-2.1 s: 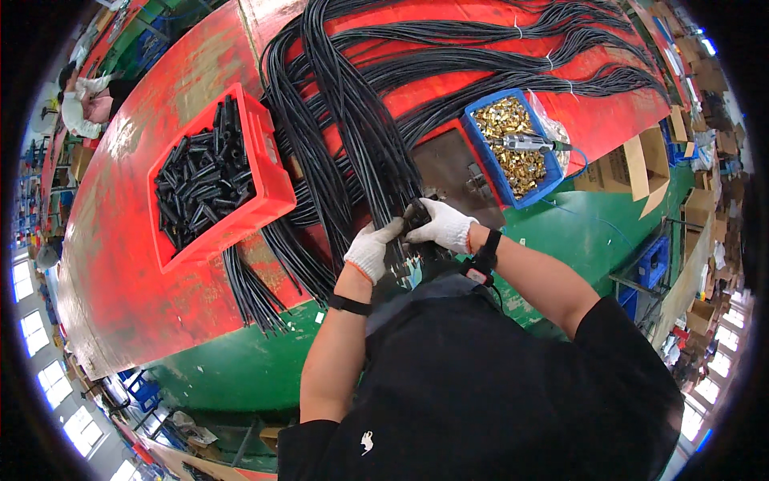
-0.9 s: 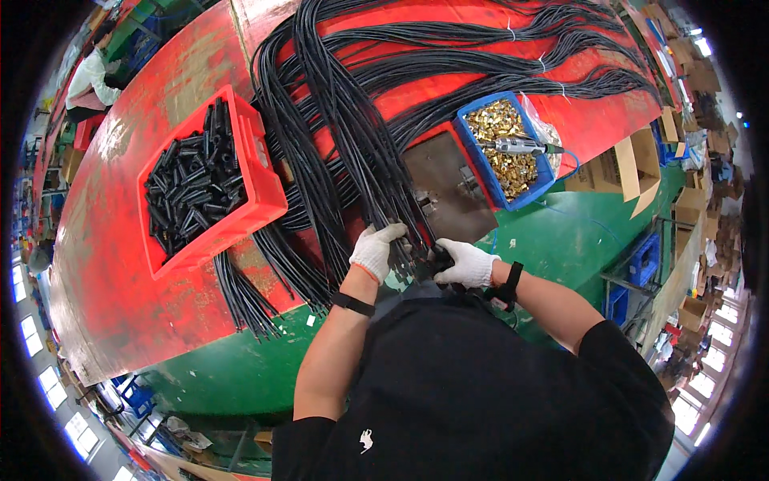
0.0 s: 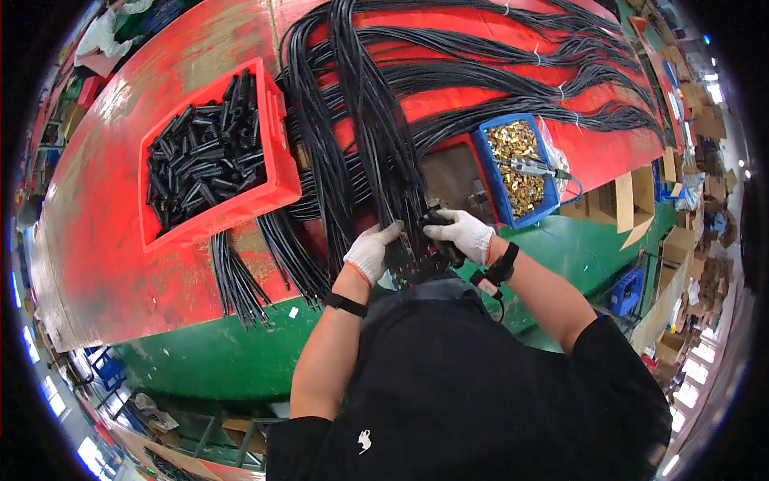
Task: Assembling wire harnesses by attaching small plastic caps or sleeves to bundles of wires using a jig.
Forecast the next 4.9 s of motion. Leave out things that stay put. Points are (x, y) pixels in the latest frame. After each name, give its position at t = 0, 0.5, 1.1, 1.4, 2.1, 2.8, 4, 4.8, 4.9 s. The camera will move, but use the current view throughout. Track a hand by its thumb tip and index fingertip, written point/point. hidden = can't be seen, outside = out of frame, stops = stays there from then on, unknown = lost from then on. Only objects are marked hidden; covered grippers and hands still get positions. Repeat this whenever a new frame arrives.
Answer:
handful of black plastic sleeves: (440, 231) (452, 269) (437, 251) (401, 206) (425, 221) (459, 267) (417, 197) (451, 269) (452, 273)
left hand: (399, 223)/(404, 224) (404, 221)/(403, 219) (412, 220)/(410, 218) (373, 220)/(380, 227) (401, 220)/(406, 218) (411, 219)/(410, 218) (380, 217)/(391, 217) (408, 212)/(407, 214) (410, 212)/(409, 213)
right hand: (425, 232)/(419, 228) (441, 277)/(439, 276) (420, 251)/(419, 256) (386, 203)/(388, 207) (414, 211)/(408, 209) (452, 278)/(446, 271) (413, 210)/(417, 197) (447, 286)/(442, 262) (449, 291)/(444, 266)

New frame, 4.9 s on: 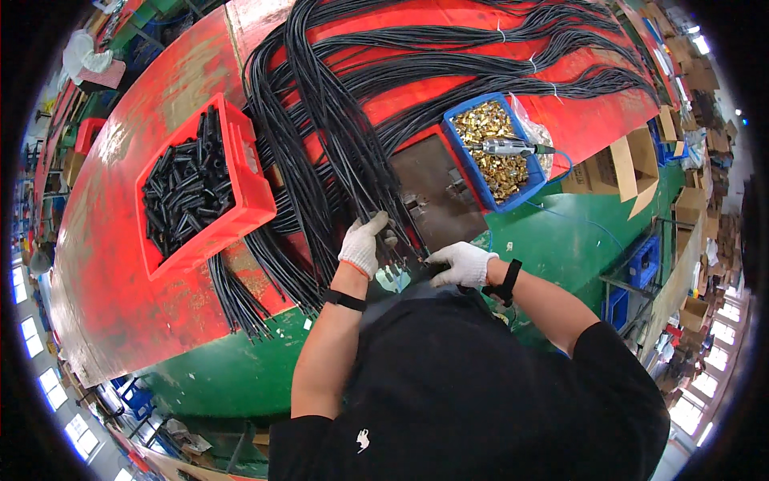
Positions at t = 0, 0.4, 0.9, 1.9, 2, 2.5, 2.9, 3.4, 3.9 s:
handful of black plastic sleeves: (436, 267) (439, 270) (386, 203) (421, 250) (421, 262) (407, 240) (375, 185) (387, 218) (421, 253)
left hand: (384, 212)/(383, 214) (383, 214)/(380, 215) (359, 219)/(368, 226) (374, 217)/(378, 215) (376, 216)/(378, 216) (385, 213)/(388, 215) (358, 220)/(365, 222) (367, 215)/(376, 217) (377, 213)/(378, 213)
right hand: (434, 286)/(429, 262) (436, 287)/(432, 268) (377, 210)/(383, 200) (413, 265)/(411, 247) (418, 279)/(414, 258) (399, 251)/(400, 244) (362, 172)/(365, 172) (391, 219)/(392, 211) (418, 268)/(414, 253)

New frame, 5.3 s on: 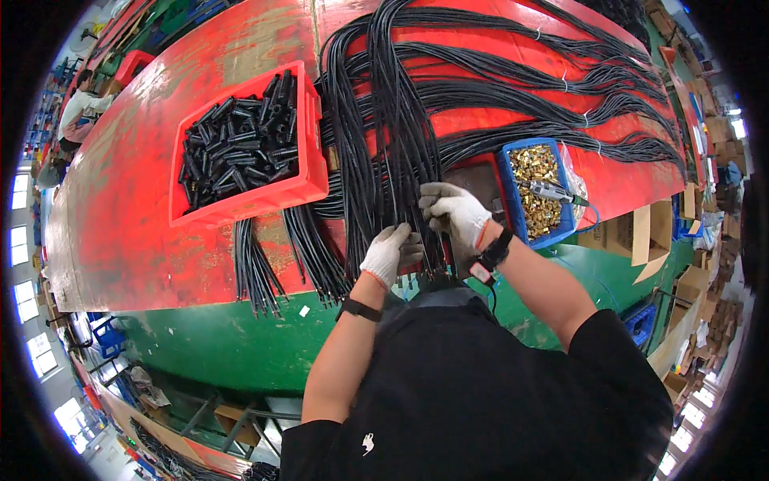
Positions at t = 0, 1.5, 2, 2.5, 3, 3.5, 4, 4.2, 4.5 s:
handful of black plastic sleeves: (429, 207) (453, 258) (415, 197) hidden hidden hidden hidden hidden hidden
left hand: (406, 225)/(411, 227) (438, 222)/(437, 224) (388, 234)/(380, 234) (372, 229)/(344, 226) (341, 230)/(321, 217) (356, 228)/(345, 220) (358, 225)/(349, 227) (365, 223)/(361, 219) (364, 225)/(374, 215)
right hand: (433, 210)/(423, 190) (446, 272)/(447, 255) (412, 210)/(417, 187) (455, 229)/(455, 222) (492, 239)/(489, 235) (492, 244)/(490, 236) (498, 249)/(496, 241) (495, 245)/(491, 237) (450, 234)/(443, 226)

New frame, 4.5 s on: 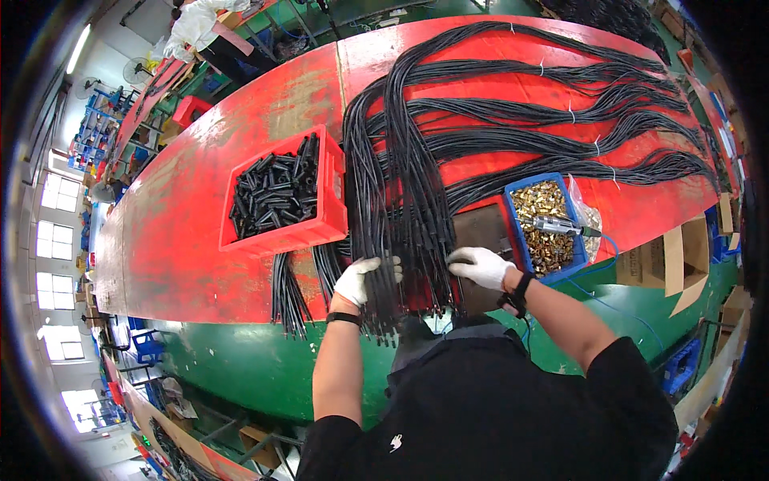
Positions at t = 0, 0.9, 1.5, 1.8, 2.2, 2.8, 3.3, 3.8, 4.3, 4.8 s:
bundle of long black cables: (364, 168) (364, 181) (363, 177) (368, 179) (366, 179) (363, 184) (361, 180) (365, 176) (358, 179) (373, 181)
left hand: (377, 259)/(389, 252) (382, 266)/(393, 262) (382, 270)/(392, 269) (384, 271)/(390, 271) (387, 273)/(393, 268) (383, 276)/(388, 270) (384, 280)/(390, 273) (386, 278)/(393, 276) (380, 282)/(384, 275) (388, 283)/(388, 284)
right hand: (452, 270)/(451, 263) (385, 242)/(383, 242) (383, 243)/(383, 244) (387, 248)/(388, 248) (387, 254)/(384, 255) (378, 255)/(382, 256) (379, 265)/(378, 263) (384, 265)/(384, 266) (363, 263)/(383, 265) (473, 270)/(482, 259)

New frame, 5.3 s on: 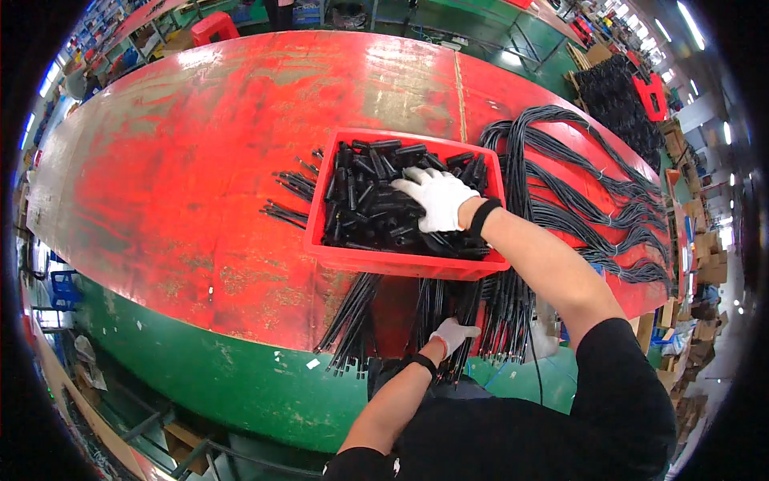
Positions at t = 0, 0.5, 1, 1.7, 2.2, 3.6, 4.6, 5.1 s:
bundle of long black cables: (469, 301) (470, 296) (469, 298) (468, 297) (504, 218) (497, 229) (501, 235) (493, 230)
handful of black plastic sleeves: hidden (419, 192) (426, 194) (529, 211) (532, 306) (524, 340) (527, 365) (513, 319)
left hand: (478, 331)/(469, 325) (482, 329)/(471, 322) (480, 334)/(468, 326) (475, 326)/(473, 328) (508, 317)/(508, 315) (494, 325)/(498, 327) (510, 324)/(510, 322) (490, 321)/(489, 323)
right hand: (424, 221)/(398, 181) (425, 220)/(405, 191) (427, 210)/(418, 185) (529, 212)/(527, 187) (525, 315)/(527, 296) (517, 349)/(514, 328) (522, 369)/(517, 353) (509, 323)/(506, 304)

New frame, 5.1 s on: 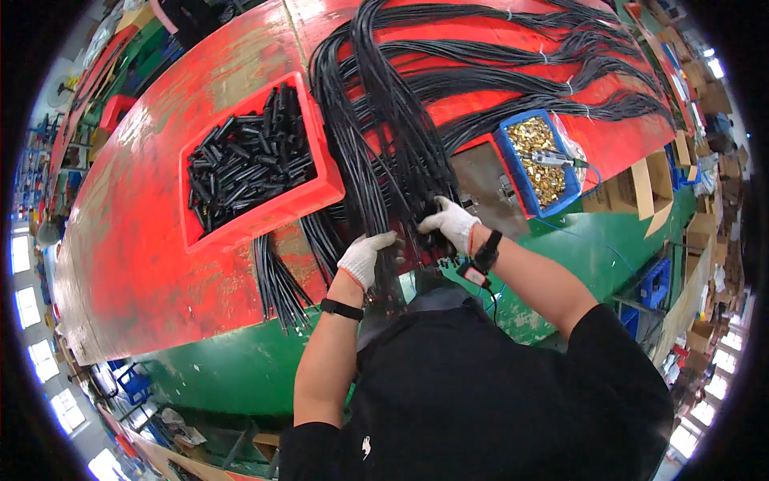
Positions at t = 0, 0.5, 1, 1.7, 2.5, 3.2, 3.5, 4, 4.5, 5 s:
handful of black plastic sleeves: (430, 219) (435, 201) (460, 276) (467, 286) (419, 199) (452, 272) (476, 295) (476, 303) (461, 276) (414, 213)
left hand: (393, 233)/(398, 235) (393, 236)/(399, 237) (406, 229)/(412, 231) (413, 226)/(418, 227) (386, 233)/(394, 237) (405, 233)/(409, 232) (411, 228)/(411, 226) (413, 229)/(410, 226) (414, 228)/(413, 224) (395, 227)/(401, 230)
right hand: (419, 227)/(420, 205) (422, 205)/(423, 190) (451, 291)/(449, 276) (460, 302)/(456, 290) (410, 209)/(412, 202) (439, 280)/(440, 272) (466, 306)/(462, 298) (467, 313)/(464, 308) (437, 268)/(439, 273) (401, 206)/(405, 201)

